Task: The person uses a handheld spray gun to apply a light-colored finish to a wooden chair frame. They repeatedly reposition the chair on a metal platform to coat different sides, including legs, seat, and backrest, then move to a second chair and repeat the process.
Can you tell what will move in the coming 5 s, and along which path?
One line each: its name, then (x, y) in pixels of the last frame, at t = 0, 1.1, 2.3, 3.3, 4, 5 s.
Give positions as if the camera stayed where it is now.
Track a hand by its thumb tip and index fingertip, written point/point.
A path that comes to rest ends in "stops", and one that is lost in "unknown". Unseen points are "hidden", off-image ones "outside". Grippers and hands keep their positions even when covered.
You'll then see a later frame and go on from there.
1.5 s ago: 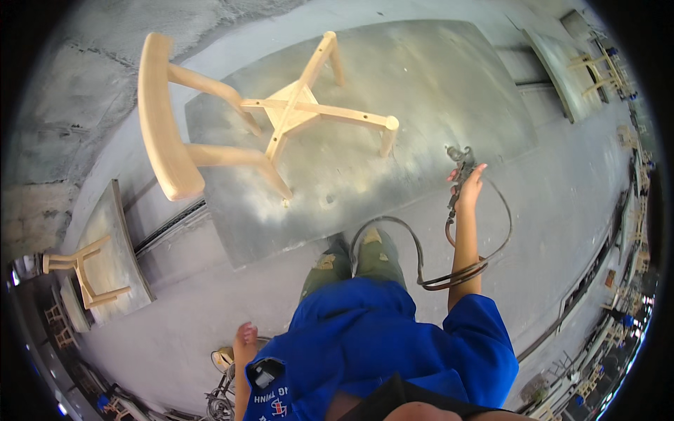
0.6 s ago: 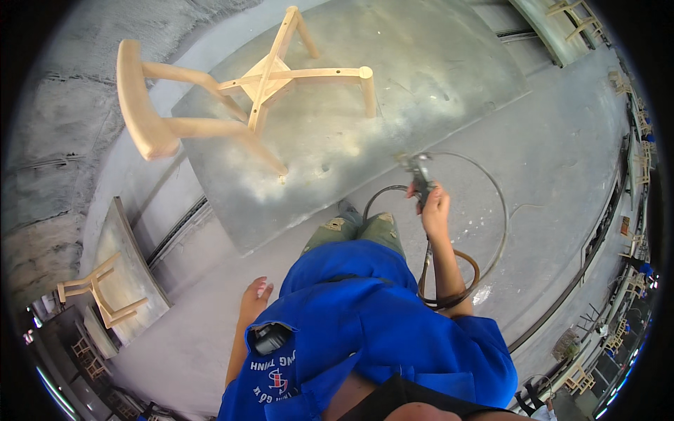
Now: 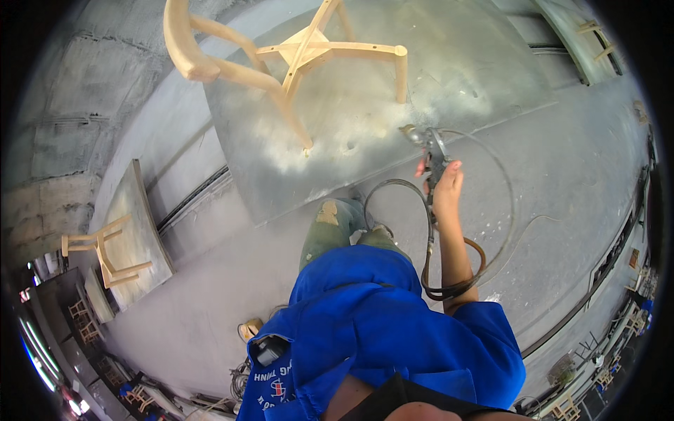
light wooden chair frame: (301, 48) (301, 48) (305, 40) (282, 42) (274, 43) (329, 36)
metal spray gun with hoses: (434, 151) (415, 163) (389, 34) (356, 78) (388, 138) (495, 88)
left hand: (286, 313)/(284, 311) (239, 234)/(238, 228) (255, 91)/(217, 58) (134, 23)/(142, 19) (131, 37)/(133, 32) (299, 9)/outside
right hand: (457, 157)/(425, 155) (463, 169)/(393, 160) (432, 31)/(367, 42) (376, 68)/(347, 80) (395, 133)/(381, 145) (516, 93)/(482, 92)

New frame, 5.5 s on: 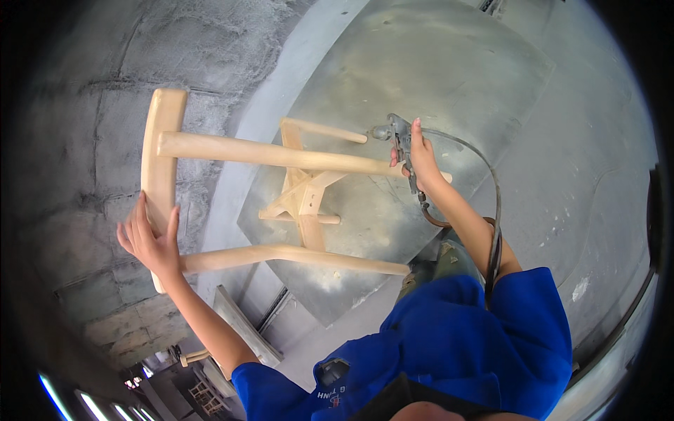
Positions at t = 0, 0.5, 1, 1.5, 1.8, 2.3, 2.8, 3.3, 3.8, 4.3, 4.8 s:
light wooden chair frame: (302, 194) (288, 196) (280, 182) (272, 189) (271, 187) (271, 186) (271, 187) (271, 187) (273, 187) (277, 189) (285, 185)
metal spray gun with hoses: (400, 135) (467, 175) (391, 212) (329, 213) (369, 224) (336, 216) (337, 215) (356, 213) (340, 223) (268, 250) (232, 264)
left hand: (177, 207)/(142, 193) (342, 252)/(309, 257) (349, 252)/(333, 251) (338, 252)/(319, 250) (339, 252)/(319, 250) (337, 252)/(317, 249) (337, 253)/(318, 251) (337, 252)/(318, 249) (341, 254)/(322, 250) (348, 253)/(329, 249) (357, 253)/(340, 249)
right hand: (417, 118)/(394, 143) (476, 168)/(466, 186) (391, 211)/(398, 217) (333, 202)/(328, 220) (371, 218)/(371, 231) (346, 214)/(335, 223) (341, 222)/(339, 217) (363, 225)/(356, 212) (348, 234)/(344, 223) (284, 268)/(278, 242) (249, 286)/(238, 249)

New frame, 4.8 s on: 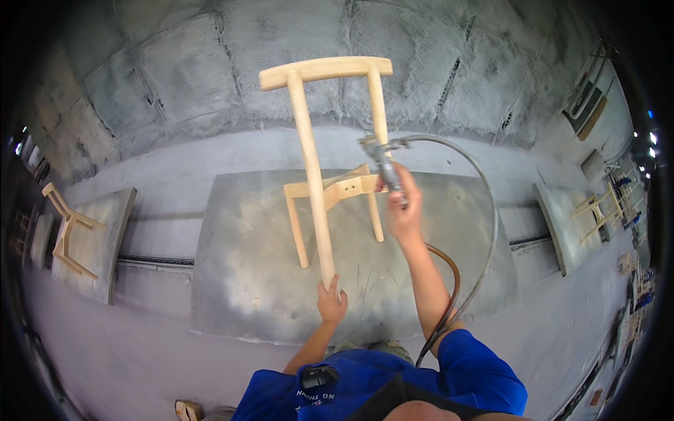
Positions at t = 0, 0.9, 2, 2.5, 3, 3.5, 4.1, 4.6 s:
light wooden chair frame: (342, 189) (346, 214) (402, 241) stops
metal spray gun with hoses: (383, 163) (535, 237) (490, 337) (478, 345) (436, 351) (398, 362) (463, 415) (582, 339)
left hand: (341, 292)/(336, 274) (349, 325)/(345, 309) (376, 309)/(368, 294) outside (319, 370)/(314, 361) (236, 403)/(233, 399) (308, 361)/(307, 359) (324, 341)/(324, 332)
right hand: (393, 192)/(384, 165) (561, 250)/(526, 231) (510, 336)/(484, 330) (500, 341)/(474, 339) (460, 346)/(430, 345) (423, 360)/(397, 355) outside/(458, 399) (601, 342)/(574, 334)

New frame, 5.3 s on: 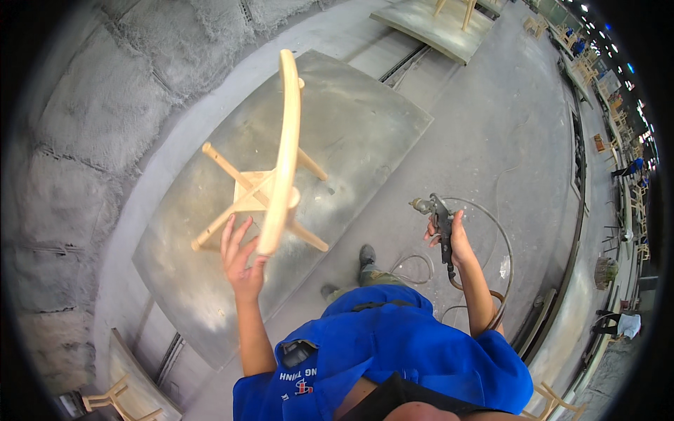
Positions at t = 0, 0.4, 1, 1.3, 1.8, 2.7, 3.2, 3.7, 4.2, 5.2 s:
light wooden chair frame: (258, 191) (278, 152) (276, 144) (276, 144) (276, 144) (276, 144) (276, 144) (276, 144) (270, 158) (267, 165)
metal spray gun with hoses: (440, 216) (476, 123) (431, 125) (399, 159) (401, 168) (357, 219) (347, 226) (291, 204) (360, 200) (364, 110)
left hand: (273, 253)/(254, 231) (347, 106)/(325, 89) (318, 337)/(312, 338) (317, 321)/(311, 321) (322, 319)/(317, 320) (299, 319)/(296, 319) (296, 325)/(294, 325) (290, 304)/(286, 302) (251, 223)/(249, 230) (255, 230)/(263, 244)
right hand: (460, 208)/(429, 216) (497, 161)/(475, 132) (459, 118)/(418, 129) (416, 146)/(393, 160) (419, 159)/(393, 169) (377, 204)/(349, 231) (357, 212)/(344, 232) (305, 194)/(284, 206) (374, 186)/(356, 199) (381, 104)/(361, 110)

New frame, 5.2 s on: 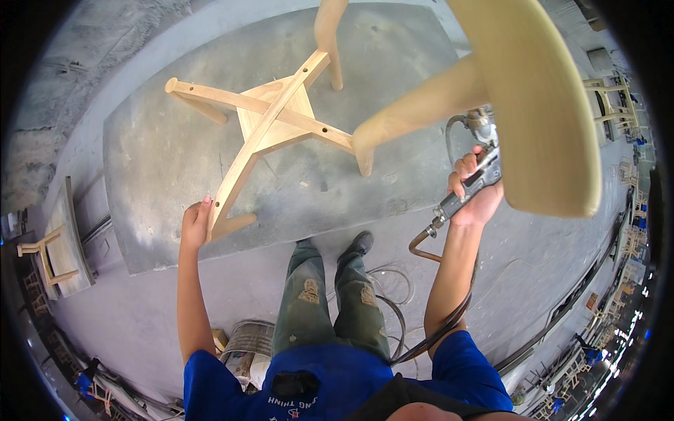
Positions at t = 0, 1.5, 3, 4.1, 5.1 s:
light wooden chair frame: (274, 112) (393, 79) stops
metal spray gun with hoses: (482, 153) (489, 262) (428, 302) (345, 120) (497, 112)
left hand: (206, 197)/(211, 216) (288, 299)/(272, 306) (261, 280)/(256, 271) (368, 165)/(342, 140) (345, 148)/(316, 141)
right hand: (510, 169)/(478, 150) (509, 265)/(484, 256) (457, 310)/(411, 293) (328, 137)/(358, 122) (491, 126)/(503, 114)

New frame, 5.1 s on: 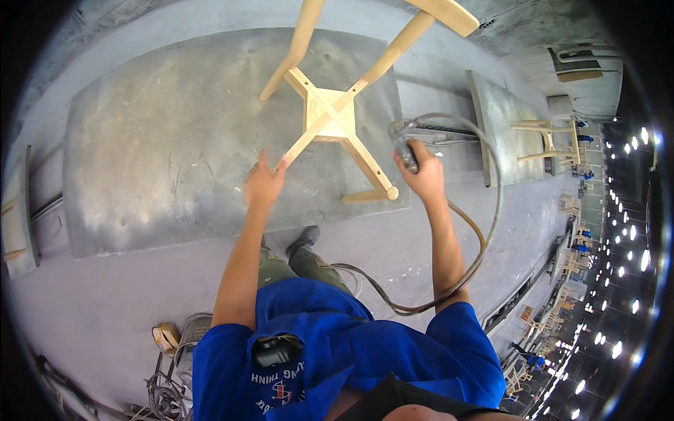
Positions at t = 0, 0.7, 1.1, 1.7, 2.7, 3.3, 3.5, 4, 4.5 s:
light wooden chair frame: (330, 113) (317, 116) (312, 120) (302, 126) (185, 118) (161, 111) (171, 115) (226, 126) (335, 144)
metal spray gun with hoses: (403, 144) (403, 162) (375, 150) (370, 155) (362, 227) (348, 195) (349, 197) (356, 212) (368, 225)
left hand: (285, 160)/(263, 152) (256, 153)/(238, 165) (254, 156)/(243, 173) (248, 160)/(240, 176) (168, 171)/(165, 182) (160, 178)/(163, 187) (166, 177)/(169, 185) (213, 170)/(199, 175) (331, 122)/(364, 114)
right hand: (396, 155)/(408, 146) (406, 160)/(401, 160) (380, 147)/(371, 148) (372, 155)/(368, 157) (364, 231)/(362, 229) (345, 197)/(348, 200) (348, 196)/(347, 202) (354, 212)/(356, 215) (366, 225)/(369, 228)

